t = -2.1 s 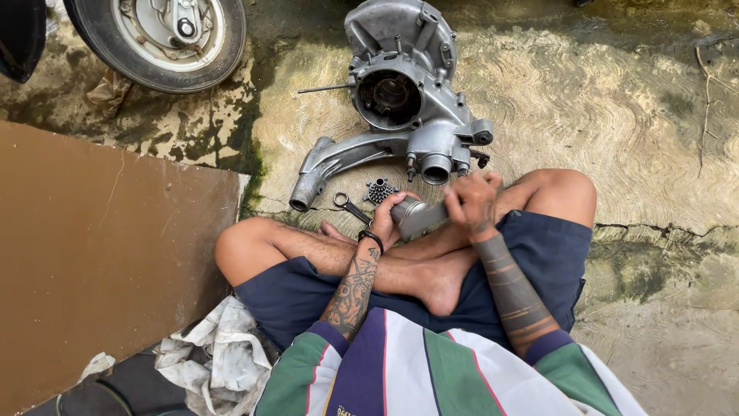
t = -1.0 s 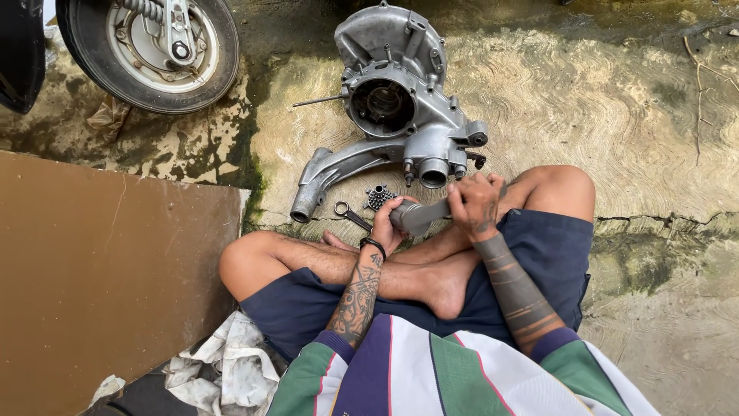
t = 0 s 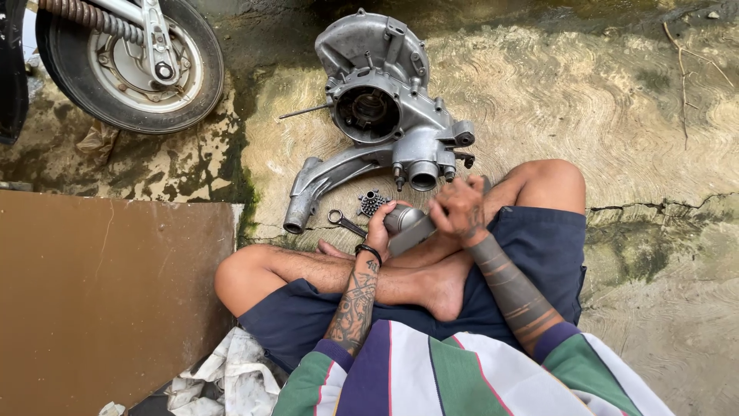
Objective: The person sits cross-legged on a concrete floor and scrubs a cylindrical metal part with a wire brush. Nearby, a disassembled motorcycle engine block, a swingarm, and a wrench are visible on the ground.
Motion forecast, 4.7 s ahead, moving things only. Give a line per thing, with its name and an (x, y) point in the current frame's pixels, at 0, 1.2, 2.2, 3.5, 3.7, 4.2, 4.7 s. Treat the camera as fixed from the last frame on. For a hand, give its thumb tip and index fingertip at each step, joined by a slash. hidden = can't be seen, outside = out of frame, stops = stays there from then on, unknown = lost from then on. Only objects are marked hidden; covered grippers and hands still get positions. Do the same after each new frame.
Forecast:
flat gray metal file: (434, 222) (431, 226) (445, 205) (437, 222) (440, 213) (440, 220) (435, 228)
right hand: (427, 198)/(441, 211) (427, 201)/(441, 216) (445, 185)/(454, 201) (433, 199)/(444, 213) (441, 191)/(450, 206) (440, 196)/(447, 210) (431, 205)/(443, 217)

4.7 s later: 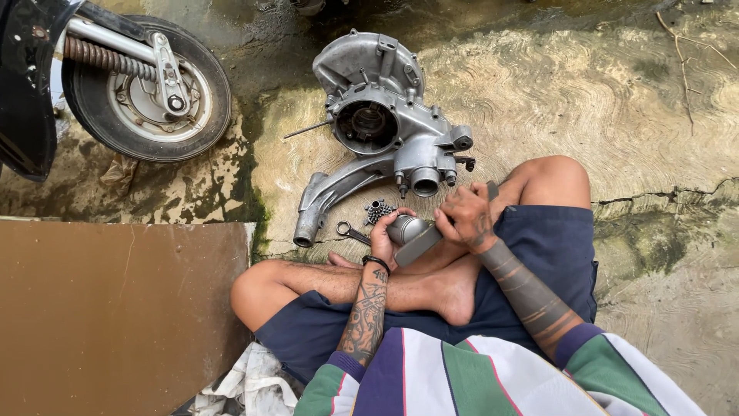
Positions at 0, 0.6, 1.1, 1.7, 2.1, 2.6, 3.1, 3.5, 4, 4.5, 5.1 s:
flat gray metal file: (439, 231) (437, 230) (446, 211) (446, 211) (436, 227) (448, 210) (438, 227) (449, 206) (438, 230) (443, 218) (435, 228)
right hand: (432, 209)/(446, 221) (432, 208)/(446, 221) (446, 191)/(455, 204) (445, 190)/(456, 205) (431, 205)/(444, 217) (449, 188)/(455, 204) (434, 203)/(447, 218) (451, 185)/(460, 201) (431, 207)/(446, 221) (441, 196)/(452, 210) (431, 203)/(441, 218)

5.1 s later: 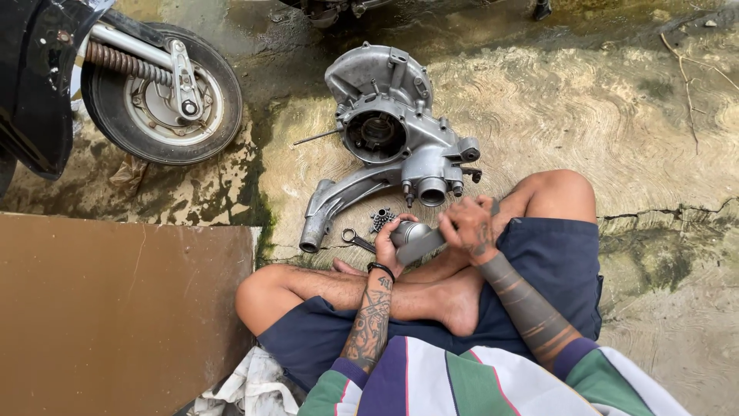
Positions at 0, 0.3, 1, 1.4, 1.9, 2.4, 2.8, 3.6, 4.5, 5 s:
flat gray metal file: (441, 237) (439, 242) (446, 230) (446, 227) (440, 241) (443, 235) (444, 236) (446, 232) (450, 232) (454, 225)
right hand: (437, 212)/(447, 227) (433, 220)/(447, 231) (443, 207)/(451, 222) (446, 204)/(452, 223) (432, 220)/(446, 233) (439, 212)/(451, 228) (440, 212)/(452, 228) (441, 208)/(456, 225) (445, 206)/(459, 222) (451, 201)/(462, 217)

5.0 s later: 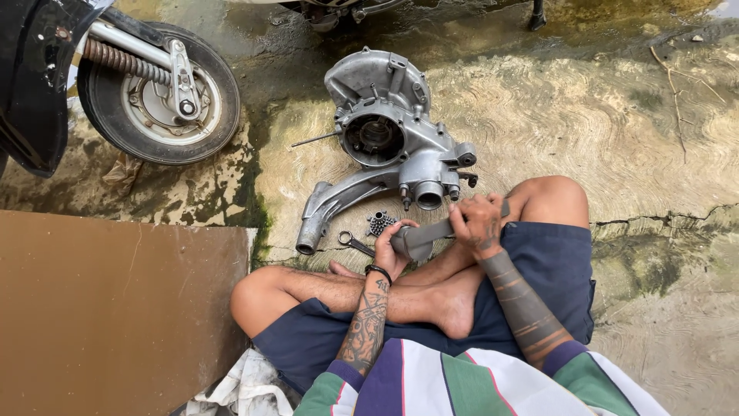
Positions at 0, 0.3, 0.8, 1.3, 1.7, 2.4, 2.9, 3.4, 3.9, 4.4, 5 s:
flat gray metal file: (451, 228) (451, 228) (440, 242) (445, 231) (437, 245) (442, 235) (439, 238) (447, 225) (444, 232) (438, 243) (439, 240)
right hand: (449, 204)/(459, 220) (450, 206)/(459, 221) (434, 219)/(448, 233) (444, 209)/(454, 225) (431, 222)/(445, 235) (440, 211)/(452, 226) (434, 214)/(448, 231) (446, 203)/(456, 220) (443, 208)/(451, 227) (433, 218)/(445, 235) (433, 217)/(448, 231)

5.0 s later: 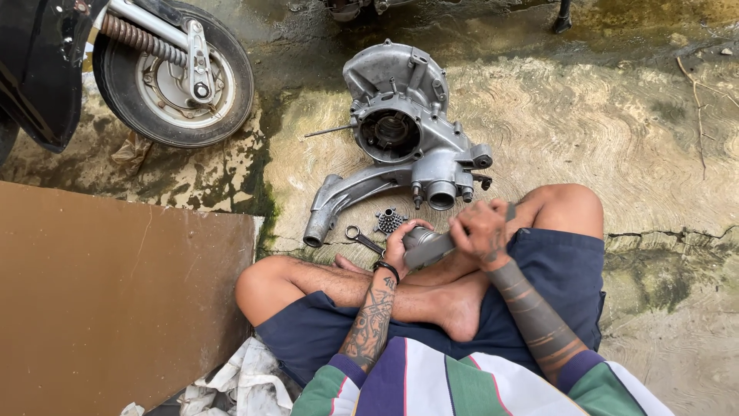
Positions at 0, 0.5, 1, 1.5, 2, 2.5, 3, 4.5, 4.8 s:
flat gray metal file: (451, 240) (462, 228) (450, 240) (453, 238) (461, 230) (450, 246) (454, 240) stops
right hand: (447, 217)/(461, 232) (460, 207)/(471, 221) (446, 216)/(458, 233) (451, 214)/(462, 229) (462, 206)/(469, 222) (443, 223)/(456, 234) (452, 215)/(463, 231) stops

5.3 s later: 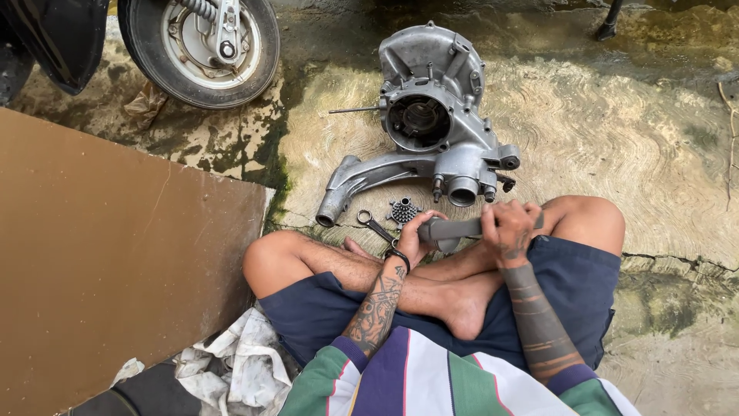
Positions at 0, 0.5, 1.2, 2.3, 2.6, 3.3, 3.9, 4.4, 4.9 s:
flat gray metal file: (479, 228) (466, 240) (480, 229) (466, 243) (462, 244) (471, 236) (468, 239) (476, 230) (472, 230)
right hand: (486, 204)/(489, 221) (466, 216)/(475, 233) (488, 205)/(491, 223) (465, 220)/(476, 237) (461, 221)/(472, 236) (473, 211)/(482, 228) (467, 216)/(479, 232) (480, 207)/(489, 223) (473, 207)/(481, 224)

